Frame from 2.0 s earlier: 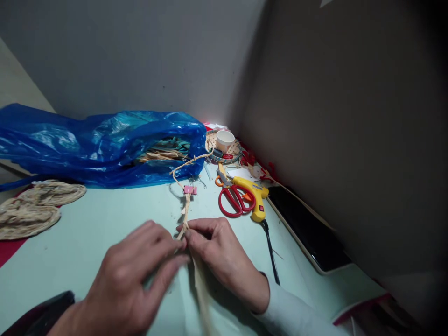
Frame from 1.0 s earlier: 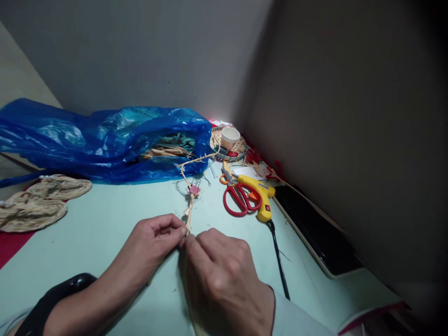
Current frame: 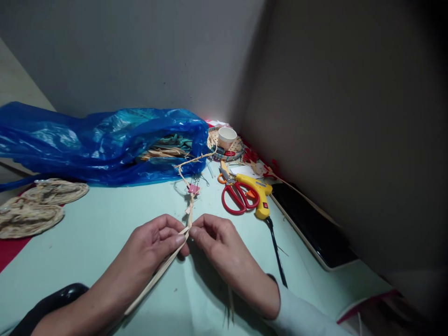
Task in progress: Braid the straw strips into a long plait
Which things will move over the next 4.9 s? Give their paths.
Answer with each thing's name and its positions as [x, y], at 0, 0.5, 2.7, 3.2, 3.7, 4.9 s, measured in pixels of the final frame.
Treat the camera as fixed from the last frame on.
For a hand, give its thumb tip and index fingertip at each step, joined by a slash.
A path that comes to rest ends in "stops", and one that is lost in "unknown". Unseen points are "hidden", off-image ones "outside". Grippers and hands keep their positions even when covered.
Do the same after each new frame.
left hand: [195, 235]/[186, 240] [188, 247]/[198, 254] [200, 230]/[183, 250] [201, 239]/[186, 250] [198, 237]/[188, 252] unknown

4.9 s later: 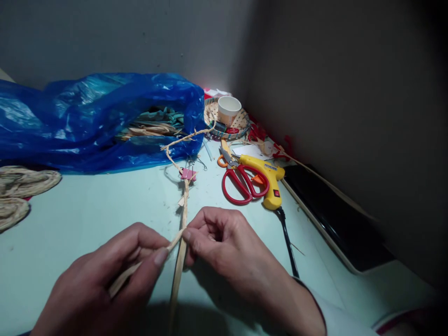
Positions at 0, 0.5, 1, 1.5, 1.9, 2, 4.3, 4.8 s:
right hand: [181, 232]/[185, 248] [183, 242]/[182, 252] [180, 251]/[181, 251] [188, 253]/[192, 270] unknown

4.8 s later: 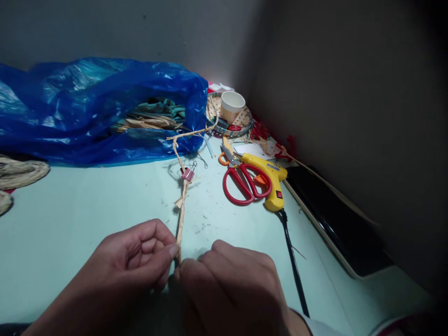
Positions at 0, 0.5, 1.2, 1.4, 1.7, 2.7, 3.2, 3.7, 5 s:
braided straw plait: [182, 212] [180, 211] [179, 200] [179, 201] [181, 200] [170, 207] [171, 209] hidden [169, 214]
long straw strip: [321, 178] [321, 178] [321, 178] [321, 178] [321, 178] [321, 178] [321, 178] [289, 141] [164, 256]
left hand: [193, 253]/[173, 261] [189, 249]/[175, 257] [185, 233]/[168, 256] [181, 229]/[167, 254] [191, 241]/[172, 260] [171, 239]/[165, 253] unknown

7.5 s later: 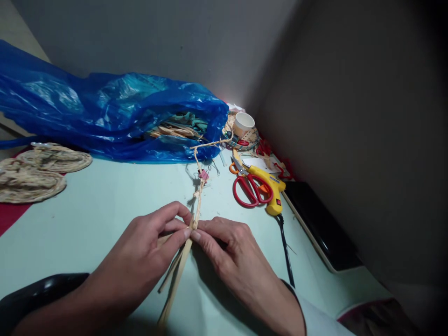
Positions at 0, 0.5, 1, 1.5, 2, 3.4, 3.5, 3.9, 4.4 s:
long straw strip: [176, 279] [164, 280] [169, 230] hidden hidden [233, 309] [234, 311] [224, 306] hidden
left hand: [197, 225]/[192, 230] [195, 221]/[187, 236] [196, 222]/[188, 235] [194, 229]/[187, 239] [190, 235]/[186, 249] [200, 242]/[192, 239] [211, 234]/[203, 240] [203, 229]/[195, 235] [204, 240]/[193, 250]
right hand: [191, 230]/[190, 254] [196, 231]/[196, 255] [198, 233]/[208, 257] [198, 233]/[197, 257] [193, 232]/[192, 254] [194, 231]/[195, 262] [198, 233]/[196, 266] [200, 240]/[188, 254] [204, 277]/[190, 276]

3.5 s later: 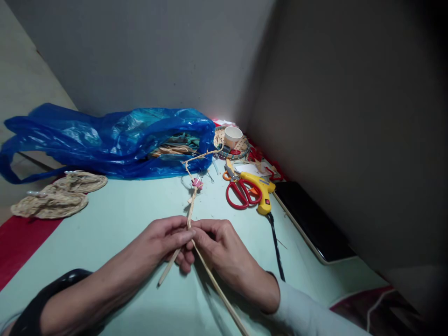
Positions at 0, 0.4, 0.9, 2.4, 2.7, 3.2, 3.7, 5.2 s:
braided straw plait: [191, 208] [192, 208] [191, 213] [193, 212] [191, 214] [191, 213] [192, 211] [194, 217]
long straw strip: [219, 290] [214, 291] hidden [227, 315] [230, 318] [232, 317] hidden [168, 308]
left hand: [199, 229]/[195, 236] [195, 226]/[190, 234] [195, 235]/[188, 246] [183, 243]/[182, 258] [184, 276]/[205, 264] [202, 238]/[203, 236] [195, 239]/[195, 249] [186, 241]/[183, 255]
right hand: [189, 229]/[187, 255] [193, 237]/[183, 249] [194, 263]/[184, 266] [190, 236]/[184, 253] [187, 236]/[179, 254] [187, 239]/[179, 247] [198, 240]/[200, 254] [190, 242]/[192, 253]

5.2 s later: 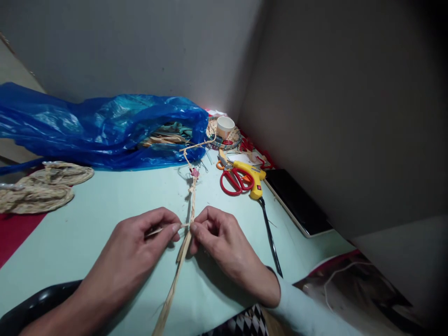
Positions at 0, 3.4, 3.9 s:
right hand: [189, 226]/[192, 236] [176, 135]/[177, 140] [159, 142]/[160, 133]

